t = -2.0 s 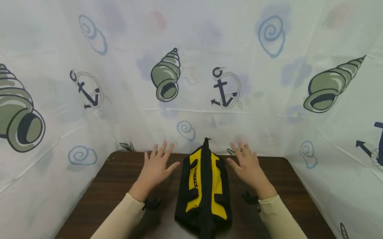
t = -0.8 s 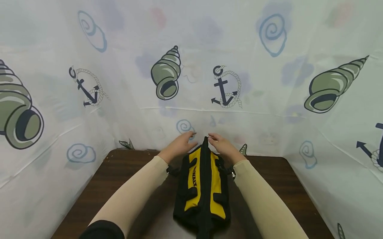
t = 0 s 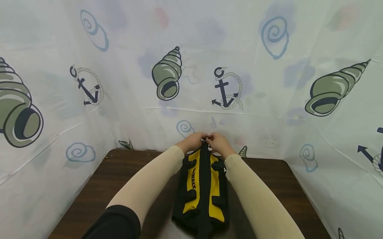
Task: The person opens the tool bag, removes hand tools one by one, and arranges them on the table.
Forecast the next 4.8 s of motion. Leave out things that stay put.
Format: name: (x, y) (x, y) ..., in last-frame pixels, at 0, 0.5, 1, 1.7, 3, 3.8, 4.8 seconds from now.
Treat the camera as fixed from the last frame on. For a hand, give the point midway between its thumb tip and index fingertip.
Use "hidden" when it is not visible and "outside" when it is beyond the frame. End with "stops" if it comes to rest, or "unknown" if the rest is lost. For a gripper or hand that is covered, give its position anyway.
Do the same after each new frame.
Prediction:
left hand: (202, 139) (202, 141) (200, 141) (198, 140) (197, 141) (198, 140) (198, 174)
right hand: (202, 139) (202, 137) (203, 141) (202, 155) (204, 203) (202, 232) (203, 185)

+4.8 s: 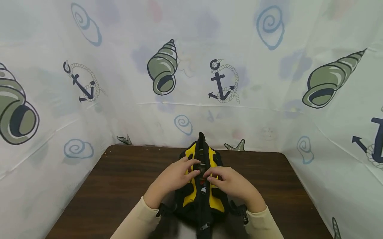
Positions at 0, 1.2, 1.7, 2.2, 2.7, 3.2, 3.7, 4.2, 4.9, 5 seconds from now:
left hand: (196, 168) (175, 158) (165, 155) (174, 155) (175, 157) (175, 158) stops
right hand: (200, 178) (227, 163) (235, 161) (228, 159) (213, 153) (196, 139) (191, 148) (194, 155) stops

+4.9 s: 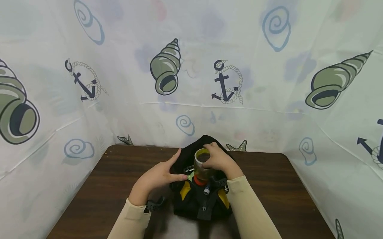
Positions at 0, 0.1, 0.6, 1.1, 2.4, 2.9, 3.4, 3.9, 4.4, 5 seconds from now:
white tape roll with yellow core: (203, 157) (203, 158) (210, 152) (236, 145) (246, 166) (245, 165) stops
right hand: (197, 156) (197, 156) (203, 150) (231, 143) (242, 164) (243, 165) (245, 164) (245, 163) (249, 153) (246, 149)

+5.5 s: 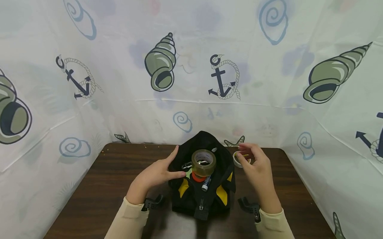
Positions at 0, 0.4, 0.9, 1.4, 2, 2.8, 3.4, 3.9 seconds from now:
clear packing tape roll: (203, 163) (203, 163) (203, 163) (203, 163) (202, 163) (200, 163) (197, 161) (196, 154)
right hand: (232, 149) (216, 152) (198, 151) (193, 151) (191, 155) (197, 160) (193, 157) (193, 152)

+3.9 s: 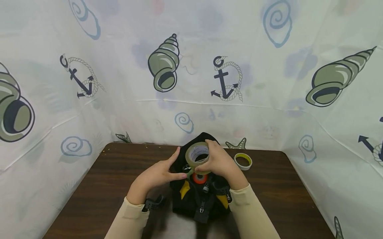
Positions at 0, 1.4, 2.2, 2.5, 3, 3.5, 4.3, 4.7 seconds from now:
clear packing tape roll: (198, 155) (250, 141) (269, 151) (270, 156) (266, 161) (263, 159) (261, 158) (260, 157)
right hand: (195, 154) (246, 144) (264, 149) (265, 154) (264, 160) (259, 162) (261, 162) (265, 154)

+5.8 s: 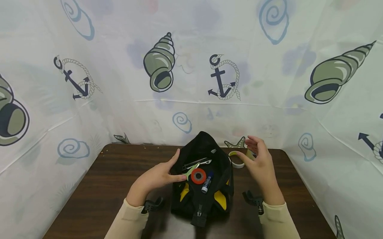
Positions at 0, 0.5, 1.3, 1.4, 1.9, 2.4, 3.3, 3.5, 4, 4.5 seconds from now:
small orange tape roll: (199, 176) (199, 176) (199, 176) (199, 176) (197, 178) (196, 182) (196, 177) (196, 171) (209, 162) (240, 155)
right hand: (237, 145) (217, 145) (185, 158) (186, 161) (192, 173) (195, 177) (192, 173) (191, 167) (206, 161) (239, 152)

